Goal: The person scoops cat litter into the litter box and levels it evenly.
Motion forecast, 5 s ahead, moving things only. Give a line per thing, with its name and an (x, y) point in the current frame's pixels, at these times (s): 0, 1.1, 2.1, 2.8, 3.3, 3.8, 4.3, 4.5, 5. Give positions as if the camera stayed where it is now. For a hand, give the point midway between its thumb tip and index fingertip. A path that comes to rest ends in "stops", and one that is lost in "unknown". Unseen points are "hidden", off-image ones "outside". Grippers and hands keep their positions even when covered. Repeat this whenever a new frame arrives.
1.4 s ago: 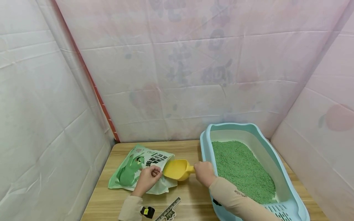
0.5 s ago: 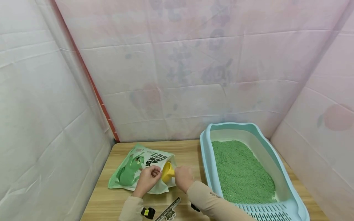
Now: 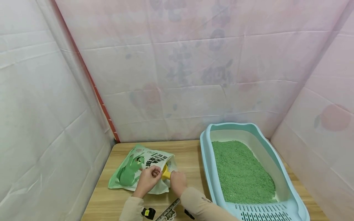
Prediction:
yellow plastic scoop: (166, 174) (169, 174) (171, 173) (173, 175) (174, 175) (176, 175) (179, 176) (180, 176) (182, 176)
right hand: (179, 181) (185, 186) (190, 187) (194, 188) (198, 188) (203, 187) (207, 187) (209, 188) (214, 189)

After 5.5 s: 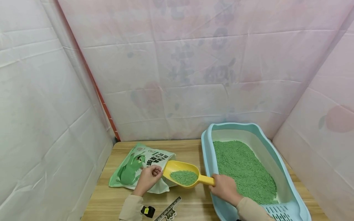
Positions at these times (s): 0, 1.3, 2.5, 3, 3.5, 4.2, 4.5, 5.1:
yellow plastic scoop: (186, 175) (207, 163) (239, 154) (245, 159) (250, 163) (247, 176) (253, 181) (260, 185)
right hand: (218, 189) (243, 180) (277, 172) (285, 178) (289, 181) (289, 186) (296, 189) (306, 189)

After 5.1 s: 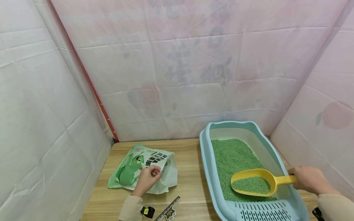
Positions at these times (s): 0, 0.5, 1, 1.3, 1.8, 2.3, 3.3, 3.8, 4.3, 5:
yellow plastic scoop: (259, 182) (259, 172) (248, 162) (241, 158) (242, 153) (247, 148) (251, 152) (251, 155) (248, 157) (242, 148)
right hand: (303, 185) (301, 180) (285, 174) (278, 169) (275, 165) (277, 161) (283, 166) (285, 170) (284, 173) (279, 168)

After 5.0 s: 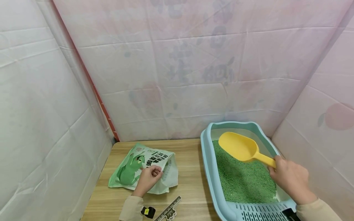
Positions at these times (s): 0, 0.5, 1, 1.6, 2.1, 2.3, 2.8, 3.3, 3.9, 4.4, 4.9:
yellow plastic scoop: (243, 149) (228, 148) (206, 158) (190, 169) (185, 172) (184, 172) (180, 172) (174, 168) (170, 168) (169, 170) (170, 173)
right hand: (281, 169) (266, 164) (240, 171) (221, 180) (214, 182) (211, 182) (203, 182) (191, 179) (183, 179) (181, 181) (185, 186)

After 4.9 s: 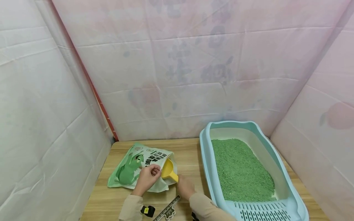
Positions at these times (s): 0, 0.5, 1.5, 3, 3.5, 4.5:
yellow plastic scoop: (169, 172) (169, 173) (171, 173) (177, 173) (181, 174) (194, 164)
right hand: (184, 185) (185, 189) (189, 192) (203, 189) (209, 191) (224, 185)

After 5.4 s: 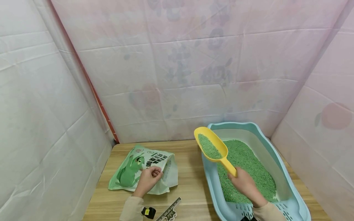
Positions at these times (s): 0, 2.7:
yellow plastic scoop: (214, 149) (264, 175)
right hand: (237, 177) (257, 160)

